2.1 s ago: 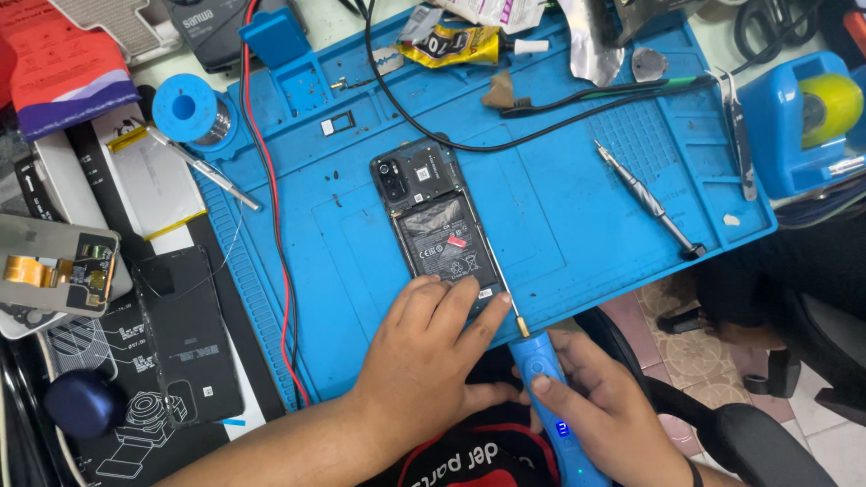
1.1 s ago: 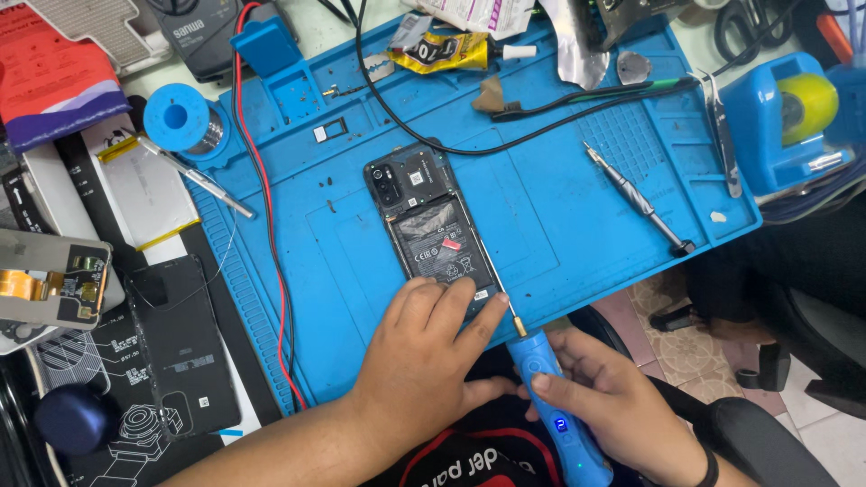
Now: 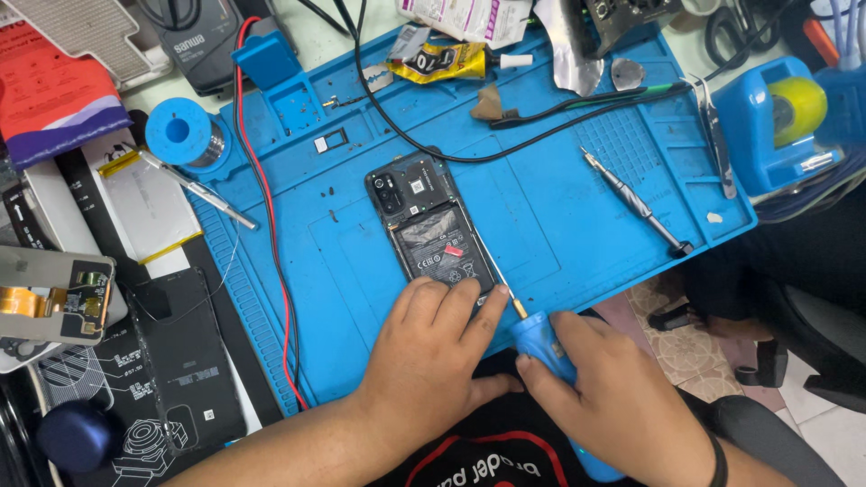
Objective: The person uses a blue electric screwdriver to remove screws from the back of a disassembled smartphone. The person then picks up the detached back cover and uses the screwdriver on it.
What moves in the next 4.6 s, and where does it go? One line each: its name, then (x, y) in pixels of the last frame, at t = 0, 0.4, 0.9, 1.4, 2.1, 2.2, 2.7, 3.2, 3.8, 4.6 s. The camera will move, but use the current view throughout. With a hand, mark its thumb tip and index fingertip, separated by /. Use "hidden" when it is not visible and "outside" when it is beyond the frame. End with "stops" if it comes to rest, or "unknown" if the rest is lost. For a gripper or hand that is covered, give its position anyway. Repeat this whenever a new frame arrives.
blue electric screwdriver: (544, 349) (537, 324) (535, 314) (529, 297) (528, 286) (535, 298) (558, 341) stops
opened smartphone with exposed battery: (433, 239) (436, 239) (437, 233) (439, 233) (445, 243) (444, 240) (447, 236) (447, 232) stops
left hand: (500, 393)/(503, 291) (518, 385)/(503, 276) (519, 362)/(499, 263) (521, 356)/(497, 253) (531, 368)/(499, 251) (530, 368)/(504, 259) (526, 358)/(513, 275) (524, 353)/(512, 276) (519, 351)/(511, 275) (517, 347)/(511, 272)
right hand: (527, 365)/(550, 344) (519, 341)/(545, 319) (516, 330)/(539, 305) (511, 312)/(538, 304) (509, 297)/(539, 296) (517, 311)/(548, 307) (538, 361)/(554, 327) (535, 356)/(548, 320) (538, 362)/(543, 326) (534, 360)/(541, 321)

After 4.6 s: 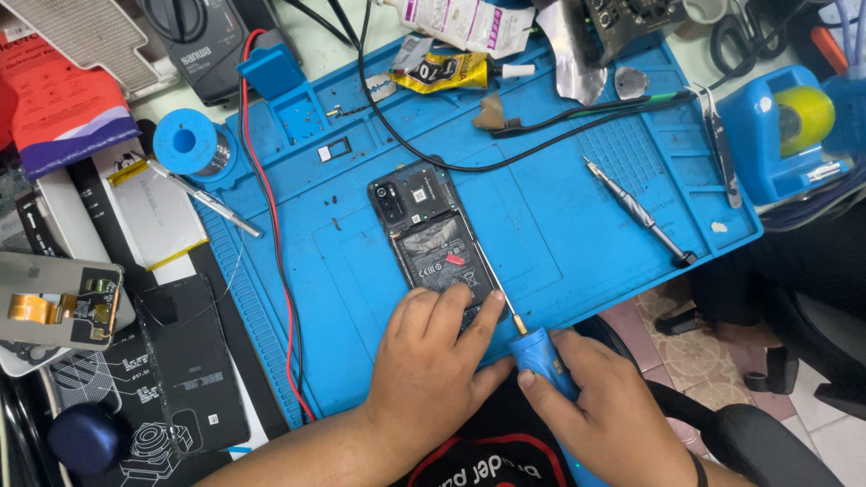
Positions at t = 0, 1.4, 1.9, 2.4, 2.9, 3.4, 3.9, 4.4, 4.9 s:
blue electric screwdriver: (543, 363) (550, 400) (618, 462) (605, 474) (650, 378) (555, 309) (503, 311) (559, 287) (606, 404)
opened smartphone with exposed battery: (434, 246) (435, 256) (442, 277) (442, 277) (442, 277) (454, 283) (429, 304) (495, 299) (466, 294)
left hand: (507, 367)/(500, 294) (506, 405)/(507, 325) (475, 478)/(474, 449) outside (330, 263)/(317, 243) (389, 314)/(377, 236) (361, 390)/(295, 316) (439, 391)/(392, 307) (458, 384)/(392, 298)
right hand: (524, 380)/(532, 340) (536, 419)/(553, 381) outside/(576, 434) outside/(595, 465) (625, 357)/(631, 368) (493, 360)/(529, 275) (481, 357)/(459, 269) (558, 319)/(491, 247) (605, 436)/(579, 384)

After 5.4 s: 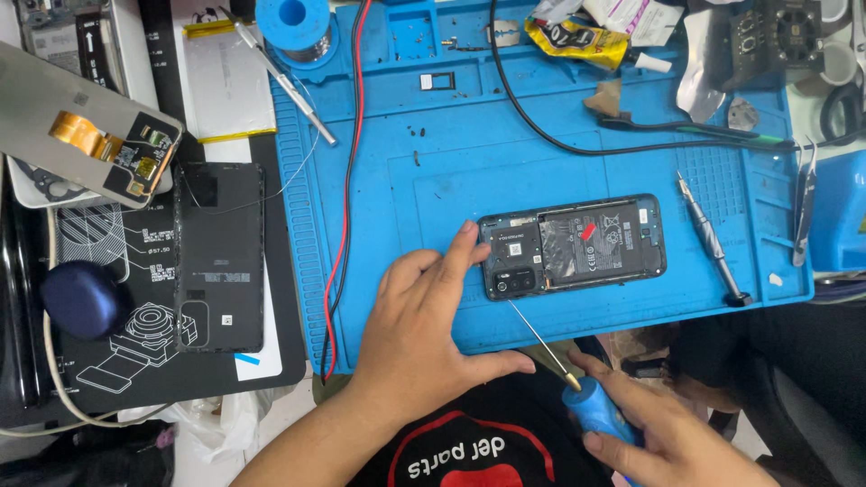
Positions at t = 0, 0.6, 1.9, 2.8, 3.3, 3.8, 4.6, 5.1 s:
blue electric screwdriver: (597, 411) (583, 394) (583, 386) (593, 383) (639, 379) (541, 406) (493, 411) (495, 418)
opened smartphone with exposed battery: (572, 248) (555, 240) (566, 236) (575, 237) (582, 234) (557, 240) (520, 239) (527, 238)
left hand: (527, 377)/(465, 225) (509, 338)/(464, 218) (520, 329)/(483, 220) (525, 331)/(484, 218) (523, 323)/(463, 207) (478, 317)/(466, 186) (451, 335)/(432, 209) (454, 339)/(436, 218)
right hand: (598, 446)/(579, 357) (574, 429)/(565, 355) (568, 419)/(561, 344) (585, 419)/(571, 347) (637, 421)/(609, 332) (547, 442)/(530, 363) (487, 440)/(491, 370) (489, 448)/(492, 373)

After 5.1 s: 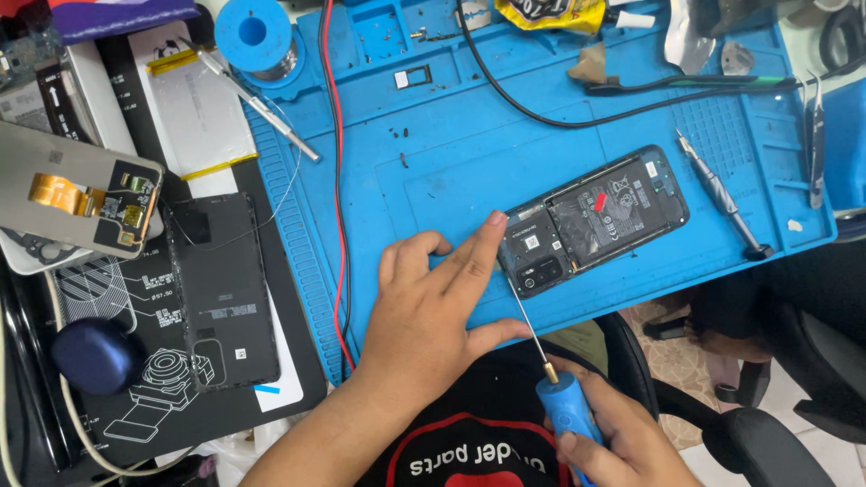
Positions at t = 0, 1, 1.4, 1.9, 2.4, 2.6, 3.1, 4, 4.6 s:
blue electric screwdriver: (567, 409) (580, 398) (579, 392) (579, 390) (582, 381) (583, 378) (573, 372) (576, 372) (661, 450)
opened smartphone with exposed battery: (591, 222) (611, 216) (613, 213) (617, 211) (618, 206) (618, 205) (613, 205) (622, 224) (622, 224)
left hand: (526, 338)/(495, 216) (552, 339)/(515, 209) (552, 329)/(522, 212) (556, 328)/(524, 204) (559, 326)/(516, 198) (559, 323)/(507, 191) (556, 323)/(493, 184) (544, 310)/(467, 200) (527, 470)/(515, 460)
right hand: (570, 441)/(553, 362) (576, 413)/(565, 390) (573, 413)/(565, 388) (572, 413)/(557, 376) (578, 402)/(561, 364) (575, 400)/(556, 355) (566, 394)/(552, 353) (569, 390)/(550, 346) (641, 484)/(616, 442)

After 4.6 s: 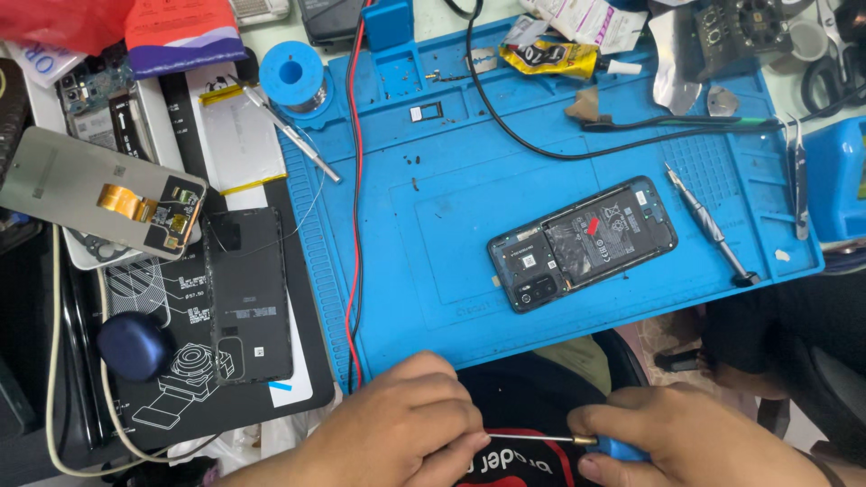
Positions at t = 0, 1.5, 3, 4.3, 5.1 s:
blue electric screwdriver: (616, 448) (699, 294) (685, 295) stops
opened smartphone with exposed battery: (582, 243) (609, 233) stops
left hand: (480, 447)/(470, 437) (581, 310)/(545, 207) (600, 286)/(527, 207) (605, 286)/(531, 210) (605, 293)/(527, 210)
right hand: (593, 476)/(579, 441) (708, 330)/(695, 273) (695, 332)/(683, 264) (687, 332)/(679, 265) (686, 334)/(678, 269)

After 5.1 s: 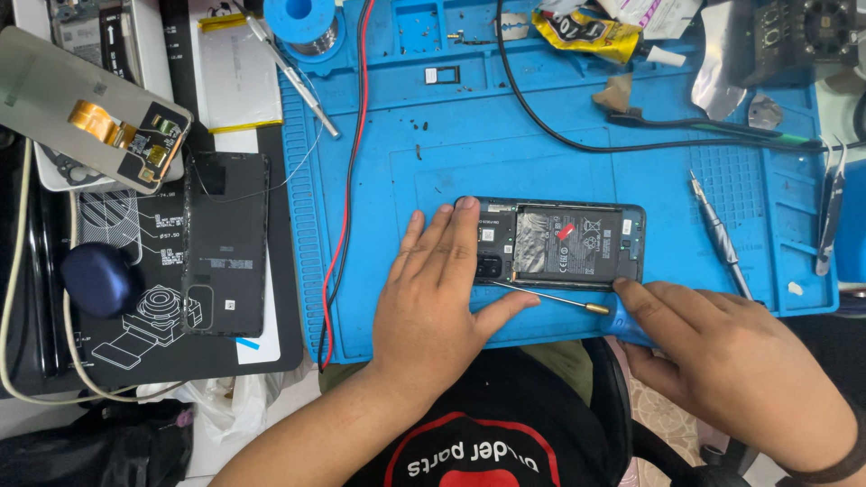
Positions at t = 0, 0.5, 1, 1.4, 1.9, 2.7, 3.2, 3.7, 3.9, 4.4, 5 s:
blue electric screwdriver: (628, 322) (614, 321) (608, 322) (609, 321) (593, 318) (582, 321) (578, 321) (607, 318) (606, 315) (600, 317) (646, 311)
opened smartphone with exposed battery: (549, 243) (544, 242) (541, 243) (537, 240) (535, 238) (534, 242) (539, 242) (534, 238) (535, 234) (535, 237) (546, 228)
left hand: (537, 304)/(464, 200) (532, 304)/(459, 201) (530, 307)/(457, 201) (526, 303)/(452, 197) (526, 305)/(445, 194) (523, 309)/(433, 188) (523, 309)/(429, 187) (520, 308)/(422, 181) (520, 301)/(427, 179) (521, 303)/(426, 183) (538, 284)/(472, 191)
right hand: (624, 359)/(628, 290) (615, 362)/(617, 287) (610, 361)/(609, 286) (608, 360)/(611, 285) (595, 358)/(590, 283) (587, 359)/(580, 285) (581, 359)/(577, 284) (609, 355)/(608, 281) (610, 354)/(608, 283) (604, 356)/(601, 284) (647, 347)/(643, 274)

